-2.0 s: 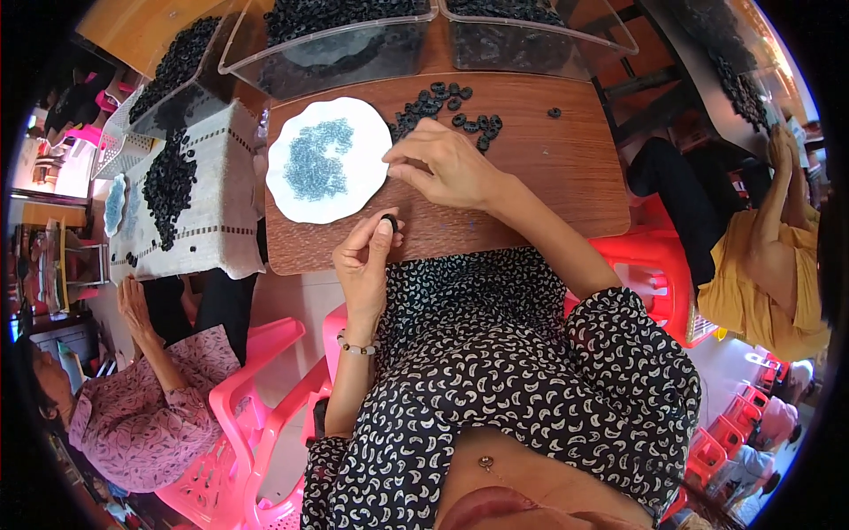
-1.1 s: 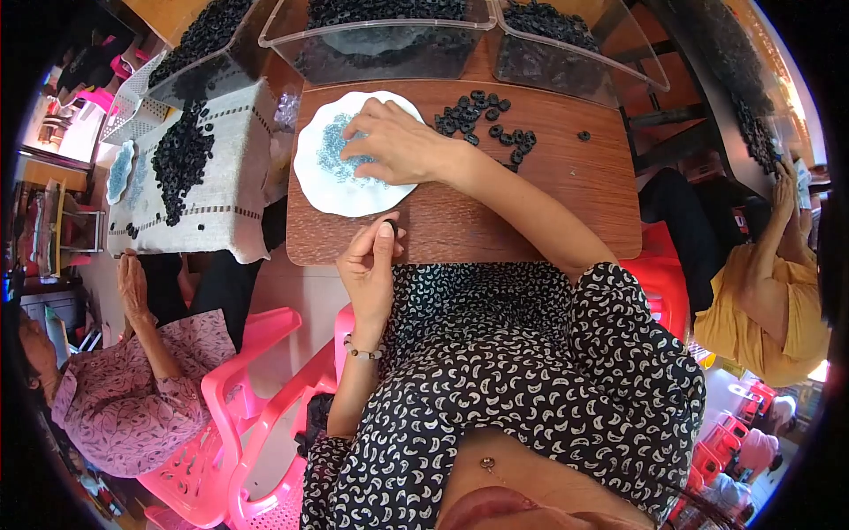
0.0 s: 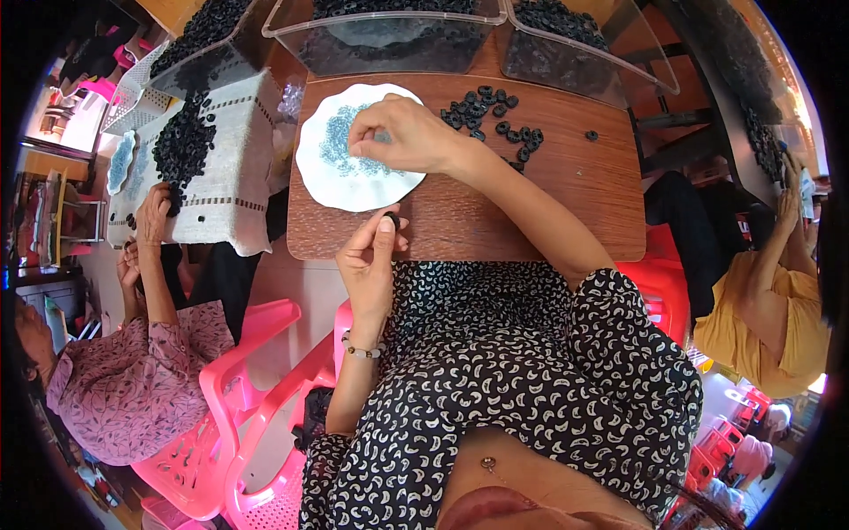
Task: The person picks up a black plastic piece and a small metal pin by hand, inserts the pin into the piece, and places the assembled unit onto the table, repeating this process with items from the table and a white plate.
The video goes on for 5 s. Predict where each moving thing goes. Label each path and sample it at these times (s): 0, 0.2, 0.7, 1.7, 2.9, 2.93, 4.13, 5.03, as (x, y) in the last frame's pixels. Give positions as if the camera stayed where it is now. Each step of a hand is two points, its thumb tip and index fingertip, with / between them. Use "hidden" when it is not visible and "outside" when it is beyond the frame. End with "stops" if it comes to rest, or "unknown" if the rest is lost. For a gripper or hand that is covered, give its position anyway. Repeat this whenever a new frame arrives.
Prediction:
black oval plastic piece: (391, 220) (390, 214) (382, 192) (442, 222) (440, 233) (440, 234) (435, 230) (449, 227)
small black plastic insert: hidden hidden hidden (445, 170) (445, 170) (445, 170) hidden (462, 224)
small metal spring pin: hidden (359, 137) (392, 163) hidden hidden hidden hidden hidden
left hand: (387, 220)/(395, 204) (385, 213)/(392, 194) (389, 198)/(379, 174) (453, 232)/(443, 204) (445, 243)/(445, 224) (445, 243)/(445, 224) (443, 242)/(438, 219) (455, 236)/(451, 211)
right hand: (358, 154)/(359, 149) (363, 139)/(363, 135) (403, 163)/(395, 155) (459, 228)/(451, 214) (453, 196)/(453, 177) (450, 191)/(451, 173) (439, 170)/(440, 162) (473, 229)/(469, 219)

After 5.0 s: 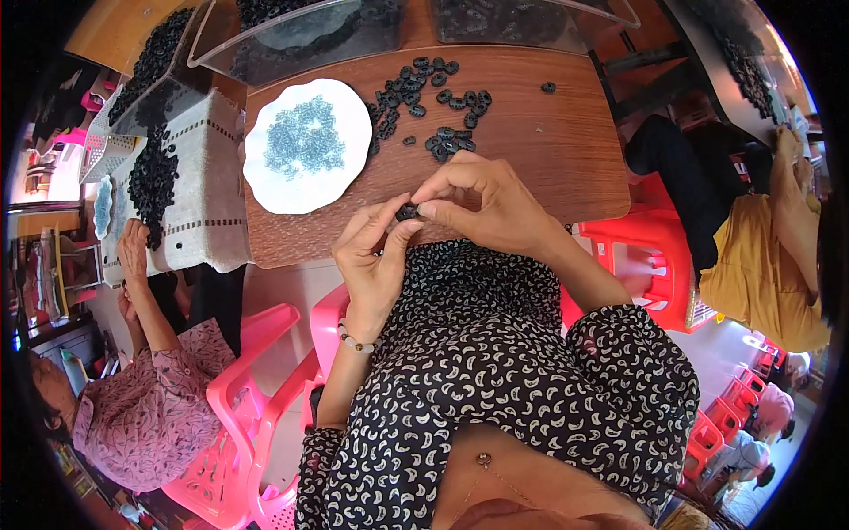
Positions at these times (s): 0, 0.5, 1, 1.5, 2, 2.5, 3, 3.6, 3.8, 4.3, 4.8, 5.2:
black oval plastic piece: (405, 213) (414, 214) (426, 217) (438, 206) (458, 216) (458, 220) (441, 208) hidden hidden hidden hidden hidden
left hand: (415, 221)/(407, 196) (420, 222)/(415, 199) (423, 222)/(424, 202) (443, 215)/(437, 193) (456, 227)/(457, 199) (458, 228)/(461, 202) (446, 223)/(437, 196) (417, 196)/(415, 191) (420, 196)/(419, 190) (423, 200)/(421, 194) (422, 200)/(420, 193) (420, 208)/(417, 184)
right hand: (428, 212)/(423, 202) (435, 211)/(435, 203) (439, 216)/(442, 210) (456, 198)/(444, 182) (476, 193)/(430, 221) (471, 209)/(426, 221) (457, 187)/(443, 206) outside outside (432, 158)/(424, 132) (439, 168)/(441, 142) (432, 211)/(425, 186)

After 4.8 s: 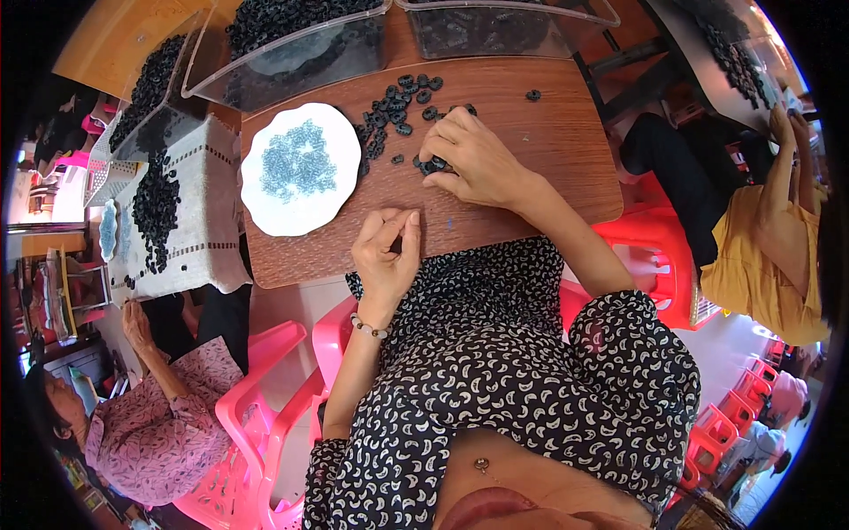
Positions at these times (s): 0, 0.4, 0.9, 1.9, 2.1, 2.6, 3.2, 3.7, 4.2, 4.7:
black oval plastic piece: hidden (412, 215) (388, 220) (394, 226) (396, 226) (367, 219) hidden hidden hidden (368, 211)
small metal spring pin: hidden hidden hidden hidden hidden (330, 171) (325, 176) (321, 167) (330, 178) (390, 202)
left hand: (415, 216)/(413, 209) (413, 225)/(409, 201) (394, 230)/(391, 212) (407, 234)/(393, 216) (407, 234)/(393, 216) (372, 225)/(371, 207) (312, 188)/(314, 182) (297, 181)/(306, 181) (317, 187)/(326, 180) (381, 219)/(367, 195)
right hand: (431, 184)/(430, 158) (423, 227)/(414, 204) (399, 221)/(384, 194) (348, 184)/(350, 175) (346, 183)/(350, 175) (337, 171)/(337, 165) (330, 177)/(334, 168) (326, 170)/(326, 160) (340, 178)/(341, 171) (404, 199)/(402, 191)

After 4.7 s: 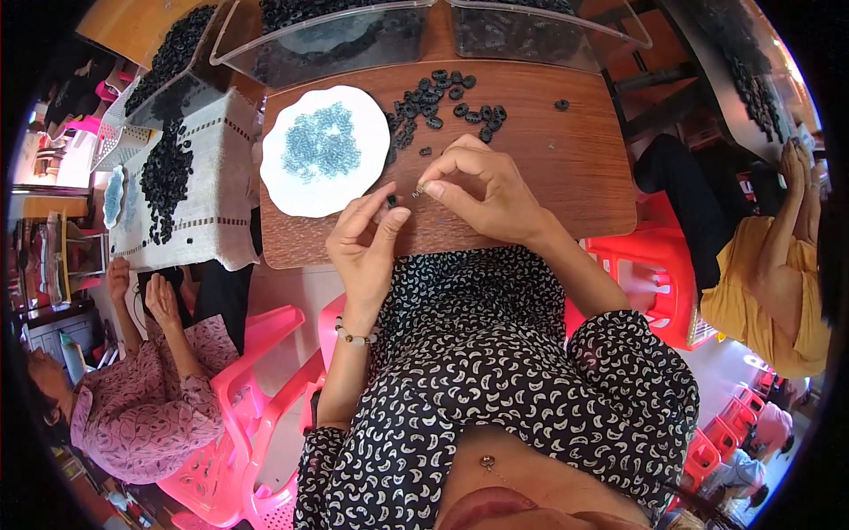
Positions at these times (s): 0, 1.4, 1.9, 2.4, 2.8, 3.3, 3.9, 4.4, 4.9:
black oval plastic piece: (391, 200) (420, 223) (424, 222) (424, 222) (407, 205) (407, 208) (411, 213) (433, 219) (435, 220)
small black plastic insert: (426, 151) (426, 151) (426, 151) (426, 151) (426, 151) (425, 171) (424, 195) (448, 215) (449, 217)
small metal spring pin: (417, 193) (425, 212) hidden hidden hidden hidden hidden hidden hidden
left hand: (404, 209)/(392, 184) (398, 221)/(432, 224) (426, 233)/(423, 210) (426, 230)/(426, 210) (412, 211)/(415, 197) (411, 216)/(413, 198) (422, 220)/(415, 198) (441, 227)/(434, 202) (441, 227)/(436, 204)
right hand: (430, 191)/(429, 184) (439, 211)/(440, 202) (442, 220)/(446, 212) (440, 228)/(426, 212) (456, 149)/(457, 145) (428, 151)/(427, 141) (434, 197)/(427, 189) (456, 217)/(456, 210) (456, 221)/(461, 212)

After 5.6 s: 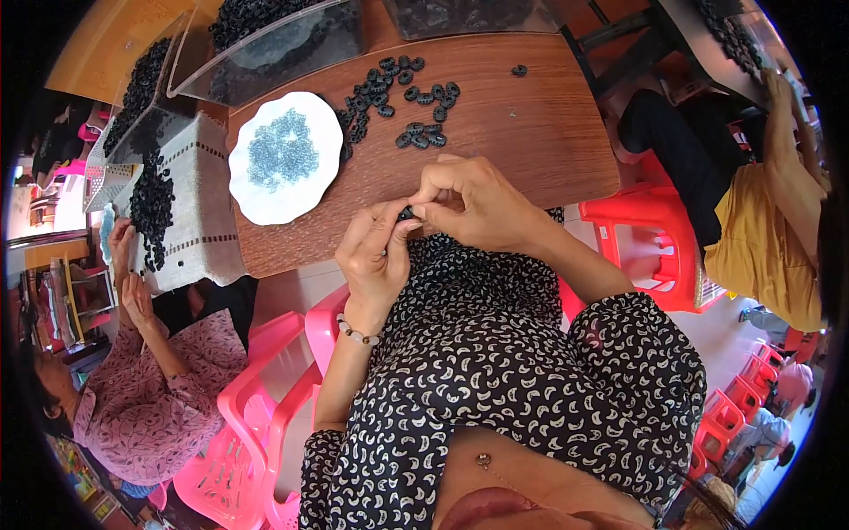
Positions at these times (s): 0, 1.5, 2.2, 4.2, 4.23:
black oval plastic piece: (406, 213) (421, 210) (428, 216) (417, 209) (416, 210)
left hand: (411, 217)/(408, 199) (425, 216)/(420, 197) (429, 225)/(423, 198) stops
right hand: (418, 212)/(432, 208) (433, 207)/(436, 202) (438, 195)/(400, 222) (422, 174)/(403, 218) (421, 176)/(405, 221)

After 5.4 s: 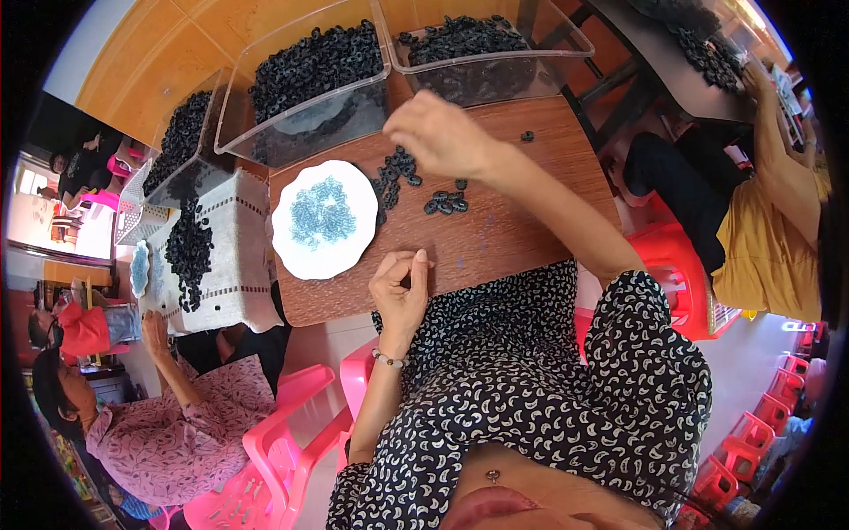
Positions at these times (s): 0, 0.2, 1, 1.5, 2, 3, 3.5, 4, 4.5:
black oval plastic piece: hidden hidden hidden (407, 216) (398, 255) (389, 265) (380, 268) (354, 266) (362, 263)
small metal spring pin: hidden hidden hidden hidden hidden hidden hidden (338, 222) (367, 256)
left hand: (422, 253)/(428, 262) (425, 253)/(430, 261) (426, 253)/(432, 262) (402, 248)/(407, 234) (395, 255)/(404, 242) (387, 267)/(392, 252) (378, 268)/(383, 252) (355, 269)/(352, 249) (368, 268)/(356, 247)
right hand: (403, 135)/(392, 127) (402, 166)/(376, 157) (412, 188)/(400, 176) (417, 228)/(407, 206) (415, 242)/(402, 223) (356, 214)/(354, 206) (347, 211)/(349, 207) (336, 214)/(345, 217) (377, 250)/(386, 260)

